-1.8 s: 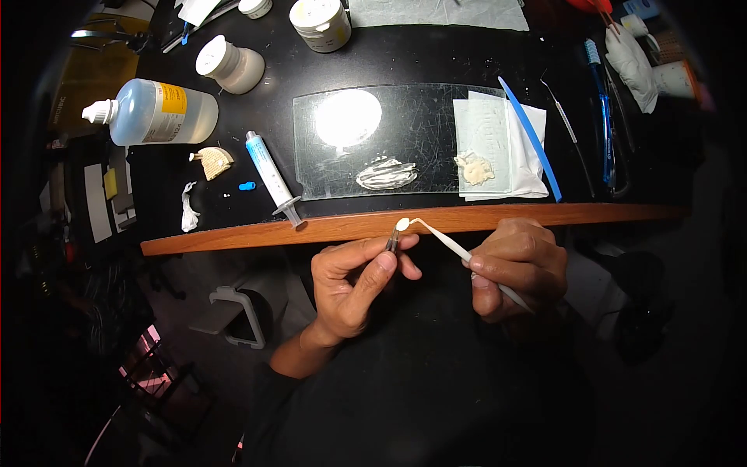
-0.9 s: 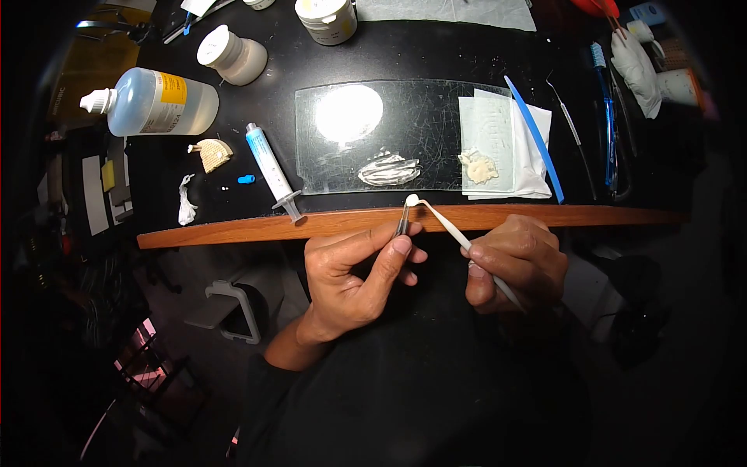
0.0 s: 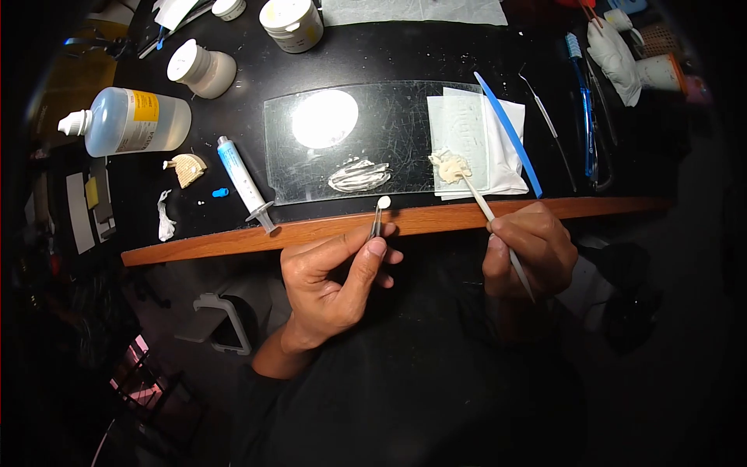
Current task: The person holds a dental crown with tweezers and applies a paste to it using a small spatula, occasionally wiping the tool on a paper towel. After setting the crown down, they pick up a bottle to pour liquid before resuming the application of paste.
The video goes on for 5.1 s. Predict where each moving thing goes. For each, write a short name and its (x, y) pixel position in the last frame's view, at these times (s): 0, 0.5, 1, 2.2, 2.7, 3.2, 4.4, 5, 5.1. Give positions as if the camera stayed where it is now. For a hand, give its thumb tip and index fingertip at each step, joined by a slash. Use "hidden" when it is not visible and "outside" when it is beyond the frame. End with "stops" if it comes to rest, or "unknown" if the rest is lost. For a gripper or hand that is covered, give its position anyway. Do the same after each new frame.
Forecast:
white dental spatula with bent tip: (500, 229) (440, 252) (443, 250) (445, 256) (503, 225) (499, 222) (464, 251) stops
metal tweezers: (375, 236) (374, 235) (374, 236) (381, 241) (393, 241) stops
small white dental crown: (384, 202) (385, 202) (384, 202) (389, 204) (404, 208) stops
left hand: (379, 241)/(389, 226) (380, 239)/(390, 223) (380, 240)/(388, 224) (387, 245)/(389, 222) (396, 248)/(396, 231) stops
right hand: (492, 235)/(494, 225) (436, 264)/(438, 258) (444, 258)/(441, 255) (435, 271)/(440, 266) (499, 226)/(502, 218) (496, 229)/(498, 219) (461, 259)/(463, 261) (463, 257)/(462, 256) (462, 256)/(461, 255)

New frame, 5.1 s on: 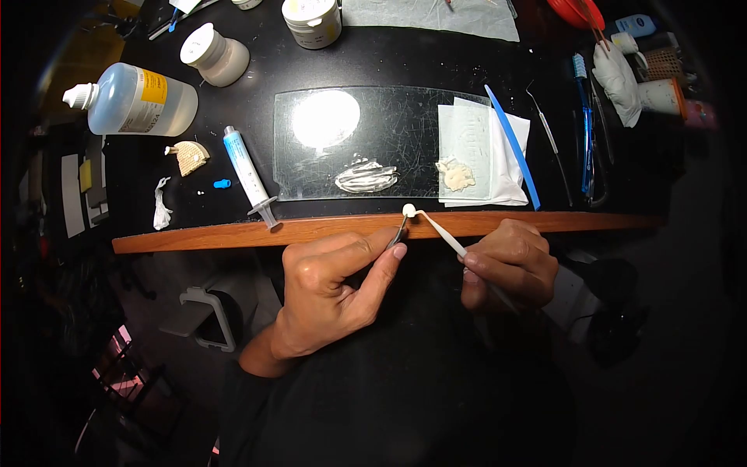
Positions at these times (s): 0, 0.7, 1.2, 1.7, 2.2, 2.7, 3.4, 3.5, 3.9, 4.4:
white dental spatula with bent tip: (465, 255) (463, 257) (464, 259) (489, 253) (499, 255) (483, 267) (507, 231) (508, 234) (486, 255) (482, 251)
small white dental crown: (409, 210) (411, 212) (412, 214) (412, 223) (400, 226) (411, 223) (422, 213) stops
left hand: (398, 248)/(399, 232) (400, 250)/(400, 232) (400, 253)/(400, 235) (399, 258)/(402, 238) (384, 247)/(391, 224) (388, 247)/(397, 223) (394, 240)/(403, 213) stops
right hand: (463, 262)/(464, 261) (461, 264)/(460, 268) (455, 277)/(463, 269) (484, 268)/(492, 261) (501, 260)/(505, 258) (487, 276)/(490, 271) (504, 231)/(505, 221) (505, 237)/(507, 226) (483, 267)/(487, 260) (480, 256)/(482, 253)

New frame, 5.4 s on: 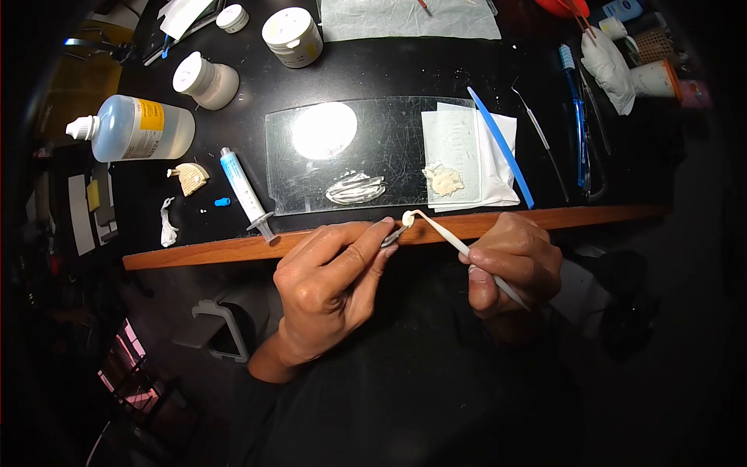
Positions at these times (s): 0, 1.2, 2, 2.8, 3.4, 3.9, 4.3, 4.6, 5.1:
white dental spatula with bent tip: (470, 255) (468, 257) (466, 259) (464, 260) (464, 262) (466, 261) (467, 261) (492, 234) (494, 235)
metal tweezers: (386, 241) (392, 239) (391, 239) (391, 239) (390, 239) (391, 239) (392, 239) (402, 234) (405, 233)
small white dental crown: (409, 218) (413, 216) (414, 215) (416, 216) (417, 215) (417, 214) (417, 214) (421, 214) (424, 214)
right hand: (472, 260)/(472, 257) (463, 267)/(466, 263) (459, 271)/(464, 269) (456, 266)/(458, 270) (454, 275)/(457, 275) (461, 267)/(458, 270) (466, 267)/(462, 271) (488, 238)/(488, 226) (490, 235)/(489, 226)

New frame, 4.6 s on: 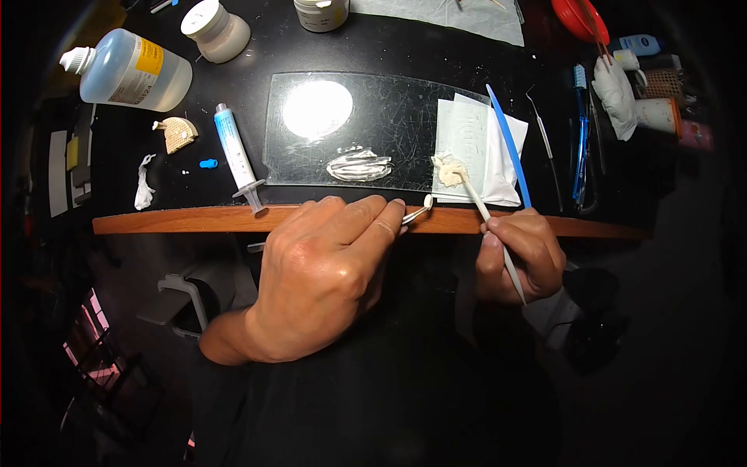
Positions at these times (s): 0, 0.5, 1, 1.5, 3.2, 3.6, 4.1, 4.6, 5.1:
white dental spatula with bent tip: (495, 231) (495, 233) (484, 250) (480, 249) (510, 238) (509, 252) (473, 251) (468, 250) (503, 229)
metal tweezers: (405, 219) (409, 219) (410, 217) (410, 217) (401, 223) (393, 224) (386, 234) stops
small white dental crown: (428, 202) (431, 202) (431, 202) (432, 201) (423, 192) (413, 196) (401, 206) (400, 205) (395, 201)
left hand: (377, 233)/(400, 204) (380, 231)/(400, 208) (387, 233)/(394, 210) (387, 231)/(395, 207) (406, 229)/(414, 203) (400, 237)/(409, 220) (391, 239)/(400, 220) (389, 237)/(398, 218) (393, 237)/(395, 215)
right hand: (488, 235)/(493, 223) (491, 233)/(493, 223) (483, 257)/(485, 254) (477, 255)/(478, 254) (510, 247)/(513, 233) (506, 255)/(510, 246) (467, 261)/(476, 253) (458, 258)/(469, 254) (486, 255)/(502, 226)

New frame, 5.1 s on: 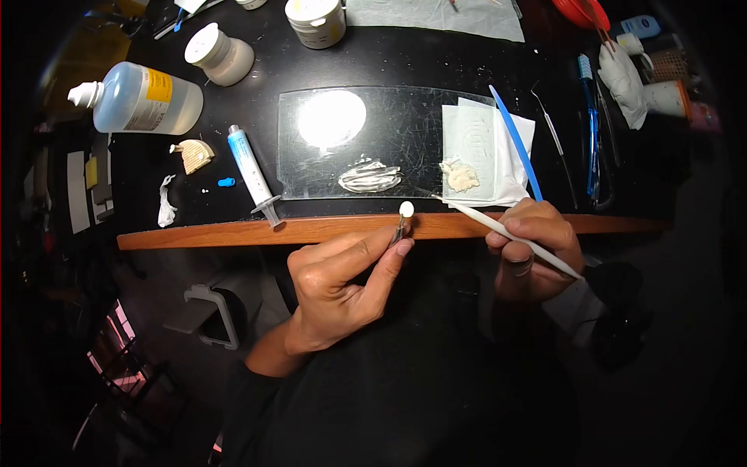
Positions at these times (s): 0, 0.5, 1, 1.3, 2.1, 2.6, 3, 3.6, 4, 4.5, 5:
white dental spatula with bent tip: (511, 232) (493, 244) (489, 246) (489, 250) (522, 231) (497, 245) (495, 247) (494, 256) (518, 243) (520, 234) (515, 237)
right hand: (495, 258)/(510, 229) (469, 265)/(486, 239) (461, 263)/(480, 242) (464, 271)/(480, 250) (507, 229)/(517, 220) (476, 253)/(488, 240) (476, 255)/(487, 240) (483, 274)/(490, 247) (503, 252)/(512, 233) (514, 237)/(515, 225) (513, 244)/(512, 233)

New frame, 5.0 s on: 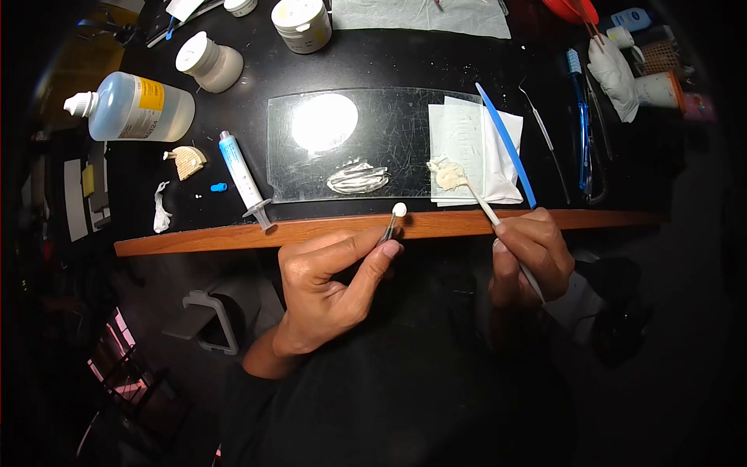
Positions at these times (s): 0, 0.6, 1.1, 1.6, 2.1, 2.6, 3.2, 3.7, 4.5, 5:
white dental spatula with bent tip: (504, 233) (466, 260) (461, 258) (461, 253) (469, 252) (462, 250) (462, 253) stops
left hand: (391, 244)/(396, 227) (394, 245)/(395, 227) (394, 248)/(396, 226) (393, 249)/(397, 226) (390, 250)/(395, 231) (386, 246)/(395, 233) (389, 248)/(397, 231) (374, 247)/(389, 236) (378, 248)/(391, 235) (383, 252)/(394, 235)
right hand: (503, 241)/(501, 230) (450, 274)/(464, 268) (443, 289)/(458, 265) (449, 264)/(459, 258) (458, 260)/(467, 255) (460, 256)/(464, 251) (460, 262)/(464, 254) (448, 265)/(457, 256) (447, 263)/(456, 254) (449, 262)/(453, 262)

